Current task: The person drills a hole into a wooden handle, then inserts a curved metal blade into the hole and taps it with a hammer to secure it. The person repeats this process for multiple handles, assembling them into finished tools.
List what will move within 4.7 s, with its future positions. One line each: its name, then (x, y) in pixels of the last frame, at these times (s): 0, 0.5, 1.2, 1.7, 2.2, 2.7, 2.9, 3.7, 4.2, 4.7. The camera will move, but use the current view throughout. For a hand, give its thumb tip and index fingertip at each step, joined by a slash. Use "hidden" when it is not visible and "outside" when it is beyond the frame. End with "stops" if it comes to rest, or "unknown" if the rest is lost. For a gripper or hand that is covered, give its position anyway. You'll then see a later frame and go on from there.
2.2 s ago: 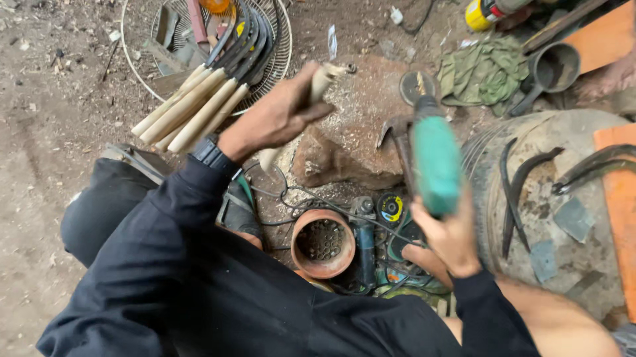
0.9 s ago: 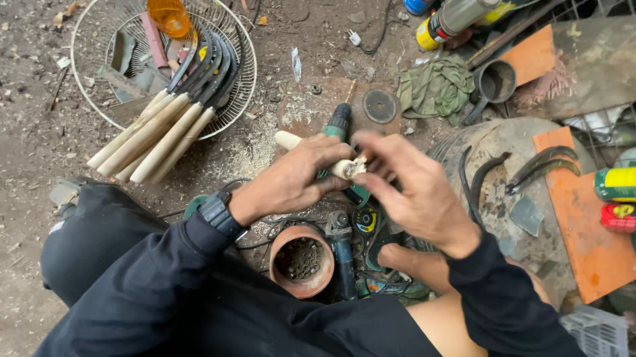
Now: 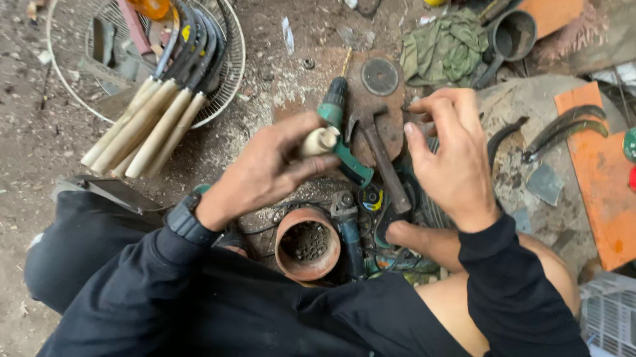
pale wooden handle: (316, 143) (327, 163) (361, 173) (304, 166) (289, 166) (293, 181) (317, 153) (304, 176) (301, 184) (304, 187)
curved metal blade: (486, 174) (486, 174) (502, 152) (538, 101) (497, 126) (470, 89) (387, 72) outside (196, 23) (192, 20)
left hand: (334, 166)/(332, 147) (342, 183)/(330, 175) (376, 186)/(365, 173) (349, 183)/(343, 165) (333, 174)/(329, 162) (348, 174)/(343, 170) (349, 159)/(346, 155) outside outside outside
right hand: (409, 129)/(414, 111) (525, 168)/(530, 166) (489, 185)/(500, 175) (471, 130)/(465, 117) (432, 143)/(436, 133) (386, 148)/(384, 136) (371, 134)/(379, 95) (287, 215)/(293, 194) (290, 217)/(291, 198) (292, 223)/(298, 216)

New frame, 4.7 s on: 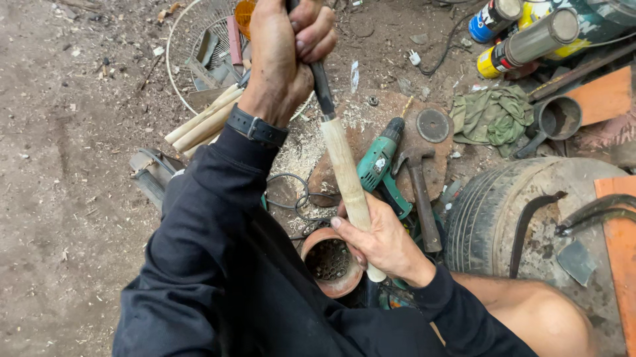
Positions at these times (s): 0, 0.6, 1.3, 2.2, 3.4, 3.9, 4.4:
pale wooden handle: (353, 196) (350, 200) (428, 88) (374, 178) (371, 193) (370, 199) (358, 198)
curved metal blade: (308, 45) (368, 60) (508, 28) (377, 20) (314, 49) (342, 72) (352, 67)
left hand: outside/(288, 20) outside/(393, 30) outside/(378, 16) outside outside/(291, 10) outside/(353, 43) (323, 10)/(370, 59)
right hand: (335, 225)/(340, 221) (336, 180)/(335, 173) (421, 71)/(427, 69) (356, 157)/(361, 157) (352, 199)/(360, 183) (350, 200)/(357, 181) (339, 207)/(353, 189)

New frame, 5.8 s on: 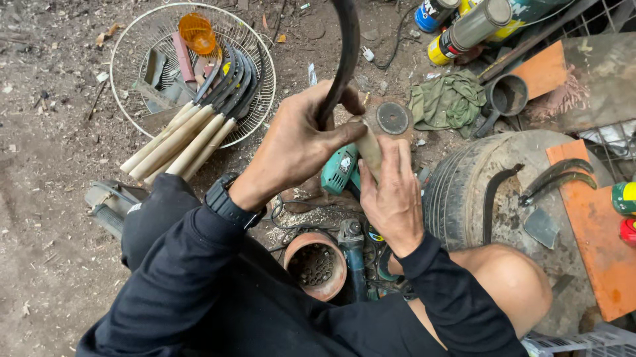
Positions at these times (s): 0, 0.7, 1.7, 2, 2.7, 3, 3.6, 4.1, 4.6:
pale wooden handle: (370, 154) (366, 161) (347, 219) (347, 227) (326, 205) (349, 143) (325, 140) (323, 171) (331, 196)
curved metal blade: (345, 64) (281, 69) (297, 93) (307, 91) (357, 107) (390, 78) (380, 69) (338, 56) (330, 64)
left hand: (363, 130)/(355, 109) (326, 91)/(316, 86) (257, 19)/(307, 66) (269, 22)/(319, 80) (354, 78)/(370, 129) (393, 50)/(419, 60) (379, 100)/(377, 102) (348, 38)/(355, 42) (338, 36)/(343, 53)
right hand: (364, 163)/(376, 136) (353, 179)/(358, 152) (317, 212)/(321, 200) (317, 217)/(314, 209) (298, 193)/(307, 201) (325, 132)/(321, 113) (314, 139)/(311, 130) (299, 140)/(303, 133) (300, 166)/(301, 158)

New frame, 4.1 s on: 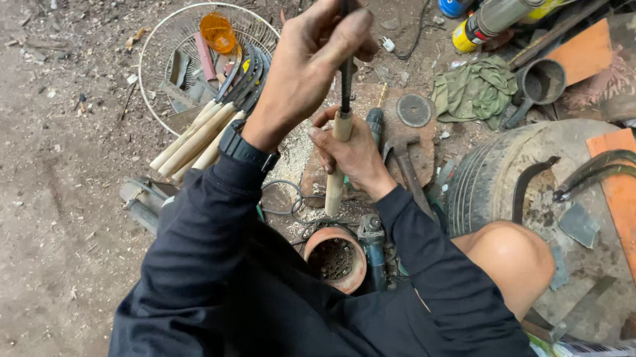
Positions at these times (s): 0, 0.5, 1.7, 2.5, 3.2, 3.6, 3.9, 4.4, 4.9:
pale wooden handle: (337, 164) (344, 188) (338, 189) (333, 155) (341, 137) (337, 136) (333, 138) (339, 136) (338, 143)
curved metal blade: (346, 45) (338, 53) (284, 32) (329, 26) (339, 55) (359, 51) (375, 35) (351, 38) (315, 60)
left hand: (355, 25)/(364, 28) (345, 24)/(351, 41) outside/(290, 16) outside/(345, 20) (361, 125)/(373, 117) (359, 126)/(361, 122) (384, 78)/(372, 84) (367, 78)/(376, 68) (335, 126)/(342, 118)
right hand: (312, 133)/(317, 126) (312, 159)/(314, 150) (316, 162)/(302, 149) (316, 144)/(314, 134) (322, 141)/(332, 140) (314, 139)/(328, 135) (314, 139)/(327, 134) (314, 140)/(338, 137) (309, 138)/(337, 120)

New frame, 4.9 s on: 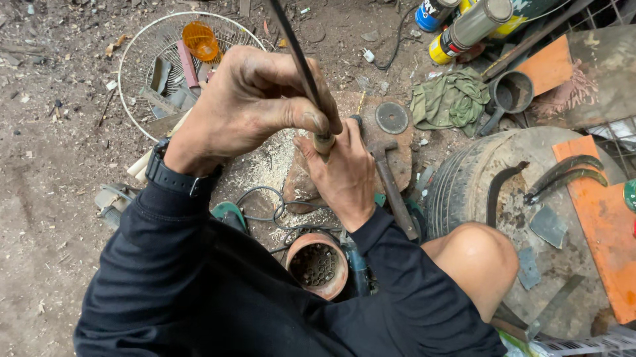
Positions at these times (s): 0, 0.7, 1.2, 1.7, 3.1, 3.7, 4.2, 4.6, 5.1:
pale wooden handle: (324, 147) (337, 114) (324, 128) (327, 181) (334, 205) (328, 206) (327, 201) (322, 205) (320, 155)
curved metal blade: (301, 64) (353, 68) (332, 36) (287, 16) (291, 48) (252, 50) (281, 64) (294, 73) (322, 47)
left hand: (320, 125)/(327, 119) (361, 57)/(363, 50) (340, 72)/(342, 70) outside/(298, 18) (234, 3)/(285, 19) outside/(209, 6) outside/(256, 22) outside/(284, 21) outside/(340, 4)
right hand: (297, 141)/(323, 124) (314, 121)/(337, 114) (311, 133)/(324, 125) (300, 141)/(299, 136) (300, 164)/(309, 162) (295, 187)/(307, 180) (294, 183)/(300, 170) (290, 178)/(297, 174) (293, 137)/(302, 142)

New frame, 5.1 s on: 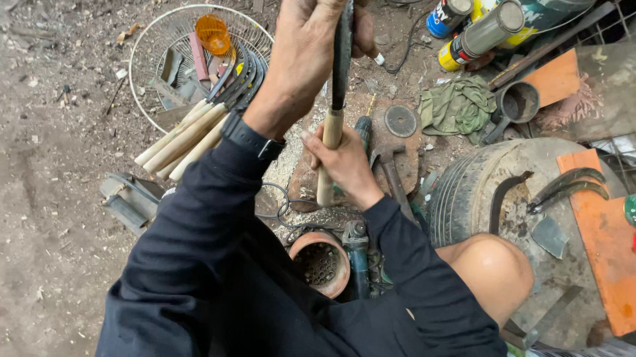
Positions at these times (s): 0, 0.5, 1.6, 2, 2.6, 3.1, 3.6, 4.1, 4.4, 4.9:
pale wooden handle: (329, 157) (323, 142) (349, 165) (354, 177) (339, 194) (338, 191) (337, 126) (323, 138) (331, 148) (365, 150)
curved metal blade: (342, 50) (373, 27) outside outside (299, 15) (305, 24) (379, 15) (324, 12) outside outside
left hand: outside/(362, 7) (381, 44)/(388, 45) outside/(336, 3) outside/(322, 8) outside/(314, 19) outside/(320, 12) (390, 23)/(395, 44) outside/(340, 7) outside (307, 20)/(337, 44)
right hand: (303, 138)/(312, 143) (320, 120)/(321, 124) (322, 116)/(335, 112) (329, 125)/(327, 111) (305, 162)/(313, 149) (307, 162)/(313, 151) (328, 122)/(332, 124) (306, 146)/(312, 132) (313, 149)/(312, 140) (353, 125)/(341, 133)

